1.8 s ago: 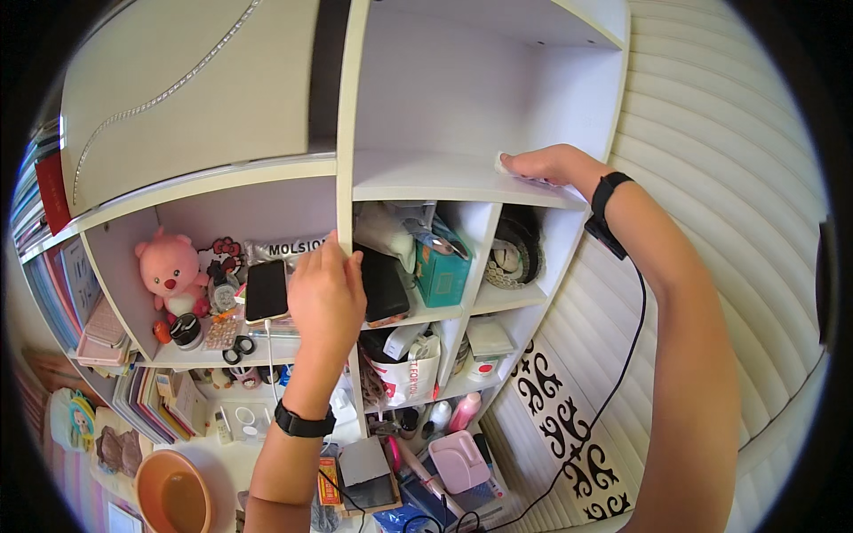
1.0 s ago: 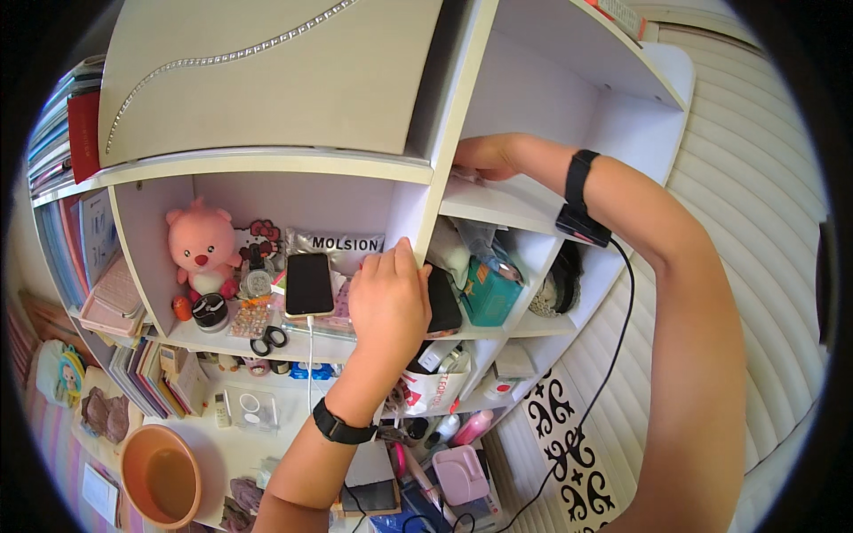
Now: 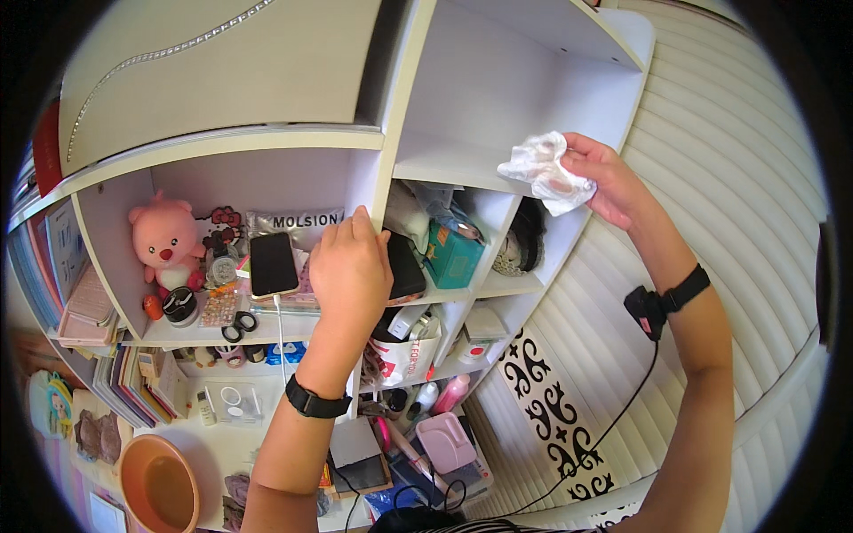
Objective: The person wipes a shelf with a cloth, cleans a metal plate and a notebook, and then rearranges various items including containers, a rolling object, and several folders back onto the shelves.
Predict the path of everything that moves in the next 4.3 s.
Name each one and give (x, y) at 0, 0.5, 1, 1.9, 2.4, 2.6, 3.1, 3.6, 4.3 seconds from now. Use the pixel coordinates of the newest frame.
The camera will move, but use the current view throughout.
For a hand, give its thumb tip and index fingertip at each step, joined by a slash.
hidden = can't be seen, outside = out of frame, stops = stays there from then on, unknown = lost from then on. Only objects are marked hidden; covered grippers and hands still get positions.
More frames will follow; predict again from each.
white wipe: (546, 173) (509, 168) (555, 177) (526, 169) (487, 158) (440, 155) (501, 174) (581, 204) (543, 287)
left hand: (385, 250)/(367, 231) (384, 250)/(368, 230) (386, 255)/(369, 230) (379, 250)/(366, 228) (376, 255)/(356, 231) (387, 256)/(368, 232) (379, 254)/(361, 233) (376, 250)/(360, 233) (375, 233)/(346, 232)
right hand: (557, 178)/(538, 162) (535, 212)/(516, 192) (567, 186)/(558, 185) (525, 187)/(524, 191) (488, 174)/(480, 173) (450, 178)/(433, 164) (509, 201)/(506, 192) (582, 221)/(584, 217) (545, 300)/(546, 299)

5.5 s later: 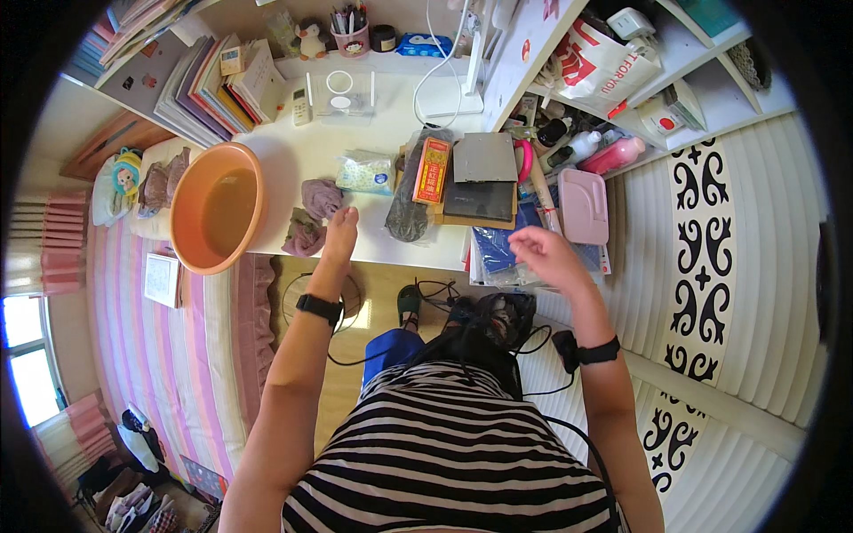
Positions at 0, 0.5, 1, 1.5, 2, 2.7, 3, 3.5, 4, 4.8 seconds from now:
mauve cleaning cloth: (303, 235) (303, 235) (310, 233) (387, 246) (408, 261) (468, 251) (490, 256) (445, 242) (369, 257) (398, 243)
gray metal plate (disc drive): (484, 157) (484, 157) (484, 157) (486, 160) (485, 157) (464, 180) (478, 193) (457, 215) (385, 221) (349, 223)
left hand: (358, 223)/(361, 225) (358, 225)/(354, 218) (309, 244)/(304, 239) (382, 253)/(380, 244) (404, 246)/(417, 246) (436, 222)/(486, 224) (452, 234)/(494, 231) (395, 257)/(457, 235) (318, 273)/(380, 244) (273, 269)/(345, 230)
right hand: (512, 260)/(511, 257) (502, 215)/(500, 214) (510, 236)/(509, 235) (510, 194)/(516, 197) (516, 179)/(516, 182) (501, 269)/(508, 250) (493, 296)/(509, 266) (468, 316)/(468, 294) (364, 298)/(359, 280) (393, 310)/(388, 290)

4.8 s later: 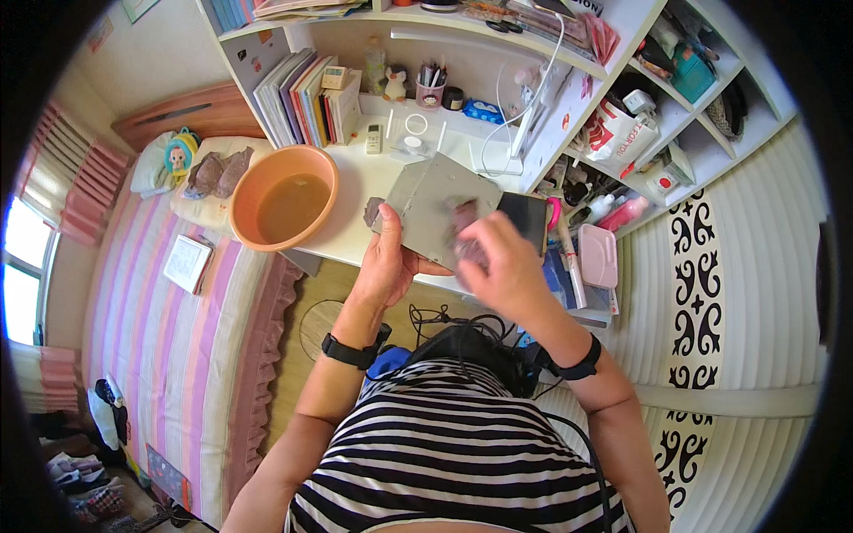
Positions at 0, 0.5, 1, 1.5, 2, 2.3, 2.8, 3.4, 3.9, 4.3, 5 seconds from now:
mauve cleaning cloth: (468, 233) (409, 230) (435, 244) (495, 241) (488, 247) (488, 216) (457, 180) (503, 225) (442, 245) (427, 199) (424, 218)
gray metal plate (disc drive): (437, 209) (438, 204) (429, 181) (467, 180) (452, 190) (448, 192) (461, 221) (450, 195) (440, 202) (458, 208) (456, 215)
left hand: (383, 218)/(434, 214) (382, 224)/(427, 227) (427, 206)/(441, 210) (415, 217)/(412, 203) (419, 231)/(424, 216) (418, 236)/(419, 221) (439, 249)/(443, 232) (417, 234)/(421, 218) (418, 235)/(434, 212) (440, 265)/(446, 241) (432, 269)/(435, 246)
right hand: (468, 270)/(471, 249) (430, 264)/(425, 248) (449, 254)/(457, 225) (501, 225)/(494, 201) (497, 227)/(488, 215) (502, 228)/(509, 206) (478, 204)/(471, 179) (493, 220)/(492, 219) (455, 285)/(440, 249) (448, 253)/(431, 223) (442, 264)/(425, 242)

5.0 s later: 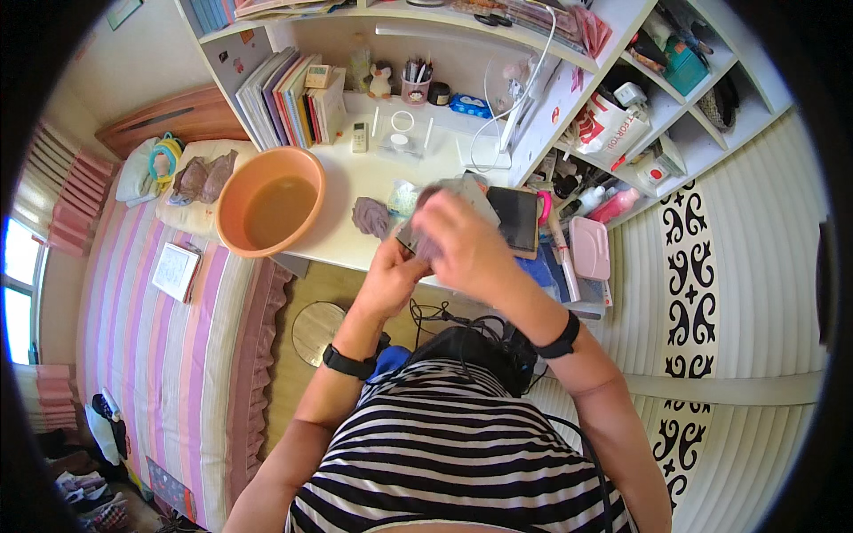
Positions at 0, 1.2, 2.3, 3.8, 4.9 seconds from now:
mauve cleaning cloth: (429, 220) (397, 267) (339, 231) stops
gray metal plate (disc drive): (456, 213) (277, 249) (666, 136) (712, 11) hidden
left hand: (431, 268)/(433, 244) (263, 290)/(261, 267) (551, 205)/(548, 165) (440, 255)/(433, 229) (389, 279)/(395, 272)
right hand: (442, 264)/(424, 241) (389, 276)/(392, 262) (643, 204)/(633, 196) (712, 31)/(708, 41) (476, 237)/(489, 236)

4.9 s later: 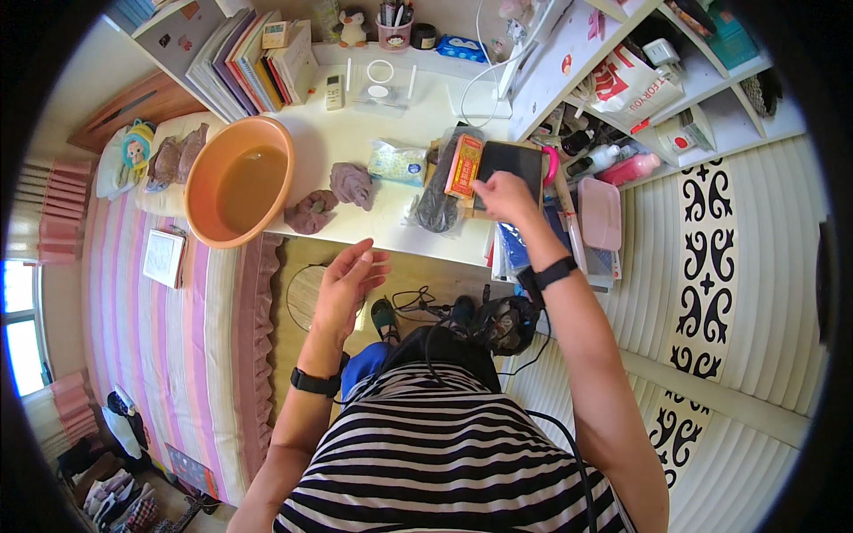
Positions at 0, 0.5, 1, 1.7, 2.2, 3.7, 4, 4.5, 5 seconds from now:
orange and red box: (464, 167) (461, 157) (654, 120) hidden hidden hidden hidden hidden hidden
left hand: (369, 270)/(377, 258) (340, 278)/(345, 266) (374, 242)/(379, 231) (354, 265)/(358, 252) (354, 256)/(359, 245) (353, 260)/(357, 247) (333, 270)/(338, 258) (357, 270)/(364, 261) (433, 245)/(435, 238)
right hand: (472, 205)/(486, 203) (447, 196)/(468, 181) (642, 189)/(656, 173) unknown

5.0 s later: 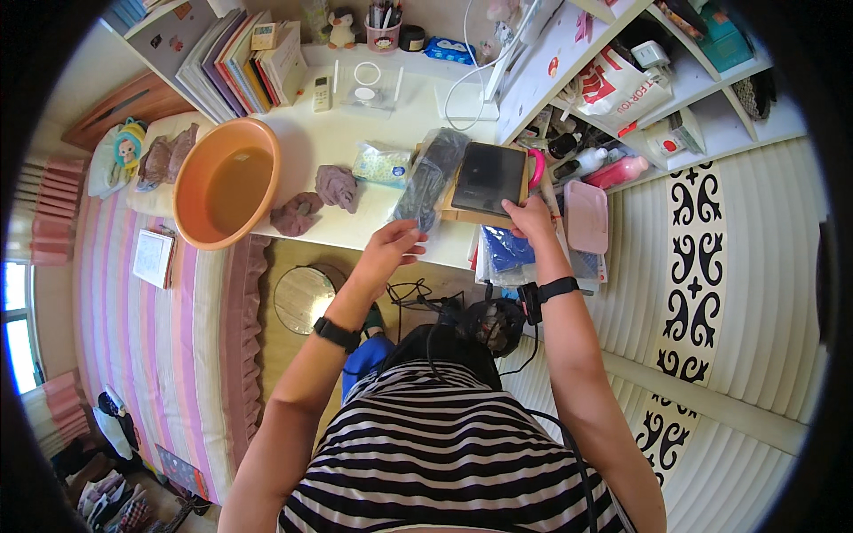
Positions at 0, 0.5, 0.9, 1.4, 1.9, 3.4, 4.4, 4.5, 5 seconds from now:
mauve cleaning cloth: (296, 213) (296, 213) (296, 213) (277, 221) (278, 213) (350, 221) (349, 237) (401, 145) (478, 190)
black leather notebook: (489, 180) (477, 189) (376, 229) (260, 290) (258, 280) (391, 183) (406, 199) (409, 207) (410, 209)
left hand: (415, 245)/(418, 238) (420, 234)/(425, 236) (343, 255)/(361, 251) (244, 325)/(254, 314) (240, 317)/(251, 303) (352, 235)/(368, 236) (363, 249)/(378, 248) (363, 254)/(380, 249) (352, 244)/(375, 238)
right hand: (505, 219)/(513, 224) (508, 230)/(510, 234) (422, 261)/(423, 267) (307, 222)/(310, 216) (302, 237)/(301, 223) (362, 261)/(366, 242) (366, 269)/(373, 250) (399, 176)/(412, 159) (461, 194)/(479, 189)

